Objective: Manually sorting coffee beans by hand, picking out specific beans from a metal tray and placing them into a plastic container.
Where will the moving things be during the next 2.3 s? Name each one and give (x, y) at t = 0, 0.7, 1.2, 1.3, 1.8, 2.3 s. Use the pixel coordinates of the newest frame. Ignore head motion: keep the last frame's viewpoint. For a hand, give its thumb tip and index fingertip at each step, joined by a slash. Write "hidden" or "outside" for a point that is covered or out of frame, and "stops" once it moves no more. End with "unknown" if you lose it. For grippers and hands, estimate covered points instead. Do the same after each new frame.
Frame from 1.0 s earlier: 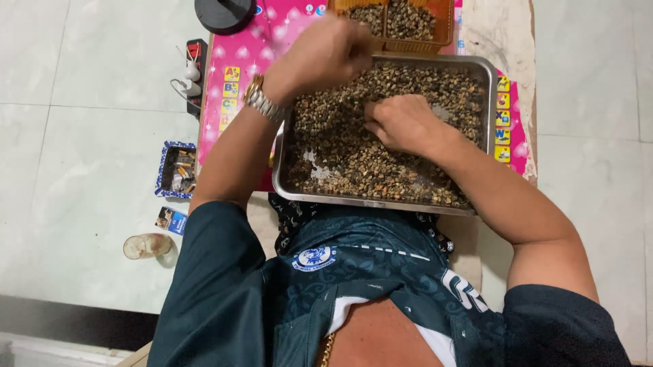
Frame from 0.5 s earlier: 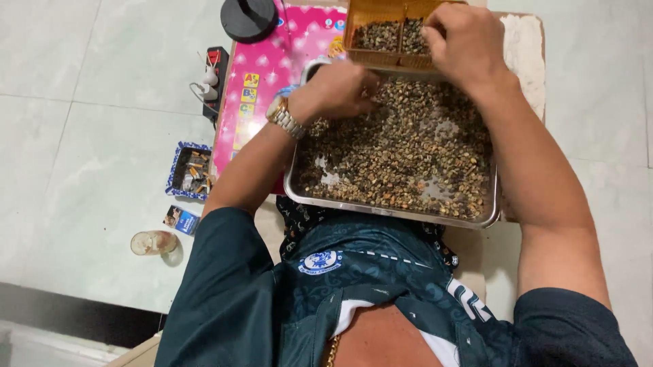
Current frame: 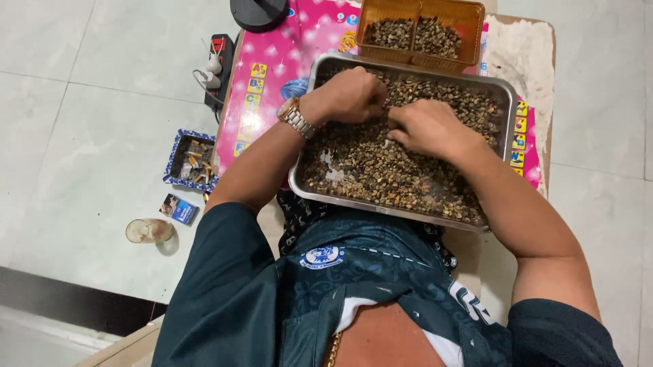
coffee bean: (383, 106) (416, 3) hidden hidden hidden hidden
coffee bean: hidden (392, 116) (426, 41) (428, 16) hidden hidden
left hand: (379, 114)/(377, 110) (414, 8)/(409, 9) (379, 102)/(383, 99) (381, 110)/(386, 103) (372, 119)/(371, 115) (379, 110)/(378, 109)
right hand: (397, 135)/(395, 125) (398, 125)/(399, 119) (427, 43)/(436, 47) (429, 21)/(439, 20) (395, 140)/(403, 122) (392, 124)/(390, 124)

